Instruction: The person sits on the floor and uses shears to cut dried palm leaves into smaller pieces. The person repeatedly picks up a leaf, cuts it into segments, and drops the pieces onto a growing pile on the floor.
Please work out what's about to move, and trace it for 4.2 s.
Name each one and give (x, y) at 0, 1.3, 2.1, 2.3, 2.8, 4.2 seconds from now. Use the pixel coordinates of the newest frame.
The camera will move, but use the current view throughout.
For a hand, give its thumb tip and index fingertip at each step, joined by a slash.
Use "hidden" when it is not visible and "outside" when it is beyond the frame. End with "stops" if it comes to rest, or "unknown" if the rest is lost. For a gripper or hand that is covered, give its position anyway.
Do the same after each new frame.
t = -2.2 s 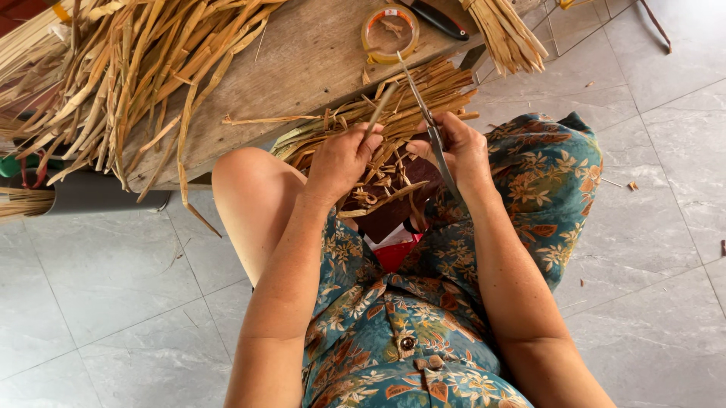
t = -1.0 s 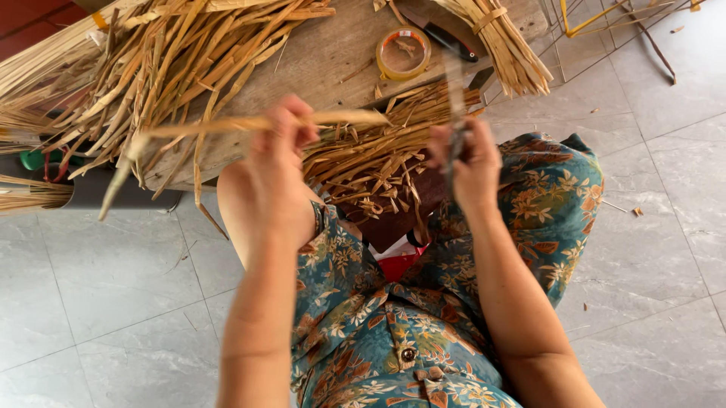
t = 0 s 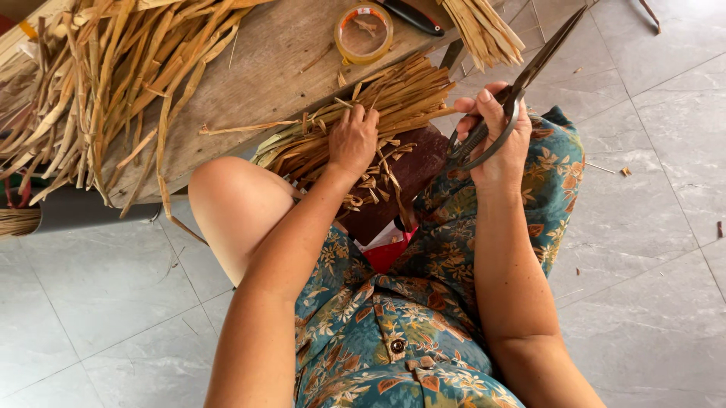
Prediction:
large metal shears: (515, 93) (439, 114) (432, 112) (400, 124) (379, 136) (422, 135)
dried palm leaf strip: hidden (387, 172) (385, 163) (371, 149) (366, 148) (385, 142)
left hand: (376, 125)/(374, 117) (395, 150)/(401, 144) (382, 138)/(380, 131) (361, 130)/(367, 122) (352, 124)/(358, 129) (388, 149)/(393, 149)
right hand: (487, 92)/(493, 89) (401, 133)/(419, 113) (393, 142)/(410, 113) (375, 159)/(399, 125) (357, 174)/(386, 130) (396, 152)/(405, 142)

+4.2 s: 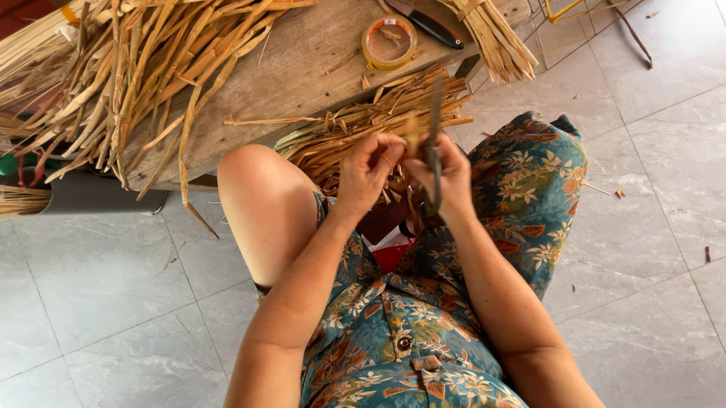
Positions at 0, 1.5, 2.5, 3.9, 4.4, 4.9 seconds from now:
large metal shears: (433, 143) (433, 131) (488, 115) (499, 119) (499, 120) (493, 117)
dried palm leaf strip: (397, 147) (357, 166) (357, 156) hidden hidden hidden
left hand: (400, 154)/(404, 156) (365, 169)/(367, 147) (375, 161)/(354, 134) (346, 49)/(328, 14) (372, 78)/(359, 73) (392, 150)/(386, 137)
right hand: (408, 157)/(417, 148) (411, 161)/(433, 130) (467, 121)/(465, 120) (480, 127)/(476, 125) (477, 127)/(474, 123) (471, 123)/(470, 119)

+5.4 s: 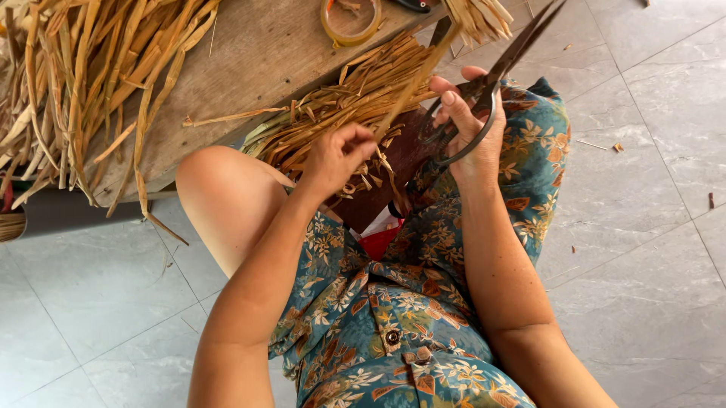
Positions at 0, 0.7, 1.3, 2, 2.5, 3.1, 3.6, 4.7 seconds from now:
large metal shears: (490, 84) (440, 87) (394, 116) (383, 130) (397, 123) (597, 77) (446, 96) (397, 109)
dried palm leaf strip: (377, 136) (383, 173) (376, 178) (378, 187) (381, 184) (431, 145) (347, 181) (317, 170)
left hand: (374, 148)/(373, 143) (399, 155)/(391, 147) (363, 119)/(361, 115) (371, 122)/(364, 127) (374, 126)/(372, 130) (377, 137)/(395, 137) (334, 122)/(337, 99) (291, 107)/(285, 86)
right hand: (446, 92)/(467, 71) (405, 115)/(426, 80) (370, 150)/(391, 114) (360, 159)/(380, 128) (374, 145)/(383, 130) (565, 87)/(565, 75) (433, 109)/(432, 94) (390, 141)/(404, 111)

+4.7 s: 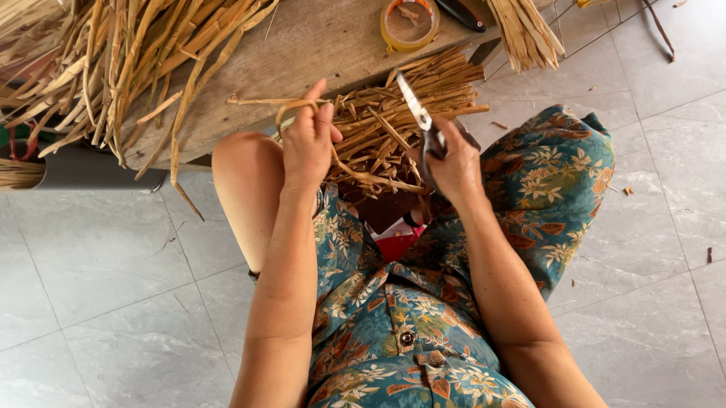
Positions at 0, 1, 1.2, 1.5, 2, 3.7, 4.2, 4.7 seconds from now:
large metal shears: (425, 122) (433, 120) (434, 123) (435, 122) (488, 109) (521, 117) (512, 114) (512, 115)
dried palm leaf strip: (340, 168) (339, 205) (339, 205) (344, 210) (318, 166) hidden hidden (128, 108)
left hand: (327, 103)/(323, 82) (364, 137)/(358, 145) (362, 137)/(353, 148) (367, 147)/(364, 136) (281, 103)/(220, 84) unknown
right hand: (414, 152)/(431, 125) (413, 155)/(435, 121) (414, 160)/(435, 122) (415, 155)/(438, 122) (468, 120)/(469, 112) (512, 118)/(500, 112) (503, 120)/(491, 114) (503, 122)/(491, 115)

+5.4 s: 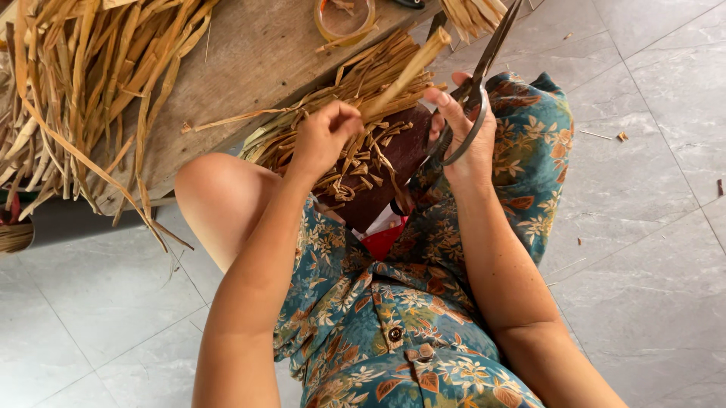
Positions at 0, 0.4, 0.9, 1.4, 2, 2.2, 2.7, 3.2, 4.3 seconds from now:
large metal shears: (475, 84) (452, 82) (424, 104) (378, 121) (373, 125) (376, 129) (389, 119) (568, 71) (416, 107)
dried palm leaf strip: (369, 111) (385, 143) (378, 140) (354, 140) (357, 138) (361, 137) (364, 138) (429, 132) (321, 202)
left hand: (359, 126)/(358, 123) (386, 151)/(379, 131) (393, 140)/(390, 130) (347, 109)/(352, 111) (350, 112)/(350, 119) (355, 111)/(353, 121) (361, 116)/(361, 122) (370, 132)/(396, 139) (330, 124)/(330, 108)
right hand: (442, 95)/(456, 74) (406, 115)/(426, 78) (391, 127)/(410, 100) (361, 163)/(383, 115) (352, 167)/(379, 116) (354, 163)/(376, 127) (365, 147)/(377, 121) (539, 75)/(548, 54) (396, 133)/(407, 106)

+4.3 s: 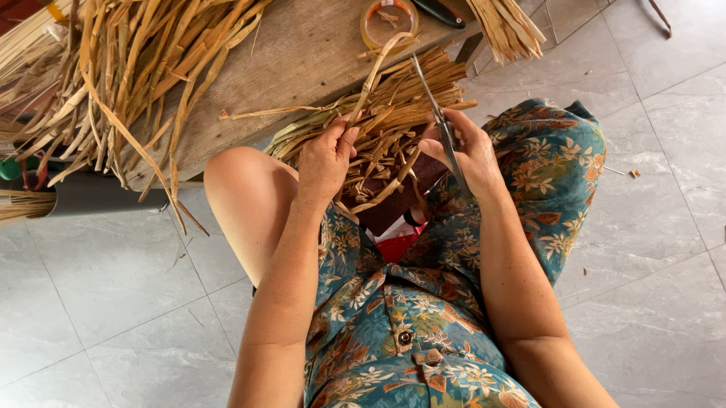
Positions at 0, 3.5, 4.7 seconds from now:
large metal shears: (441, 122) (525, 101) (513, 97)
left hand: (356, 129)/(357, 115) outside (395, 159)/(392, 161)
right hand: (420, 145)/(432, 121) (515, 100)/(498, 100) (463, 126)/(485, 91)

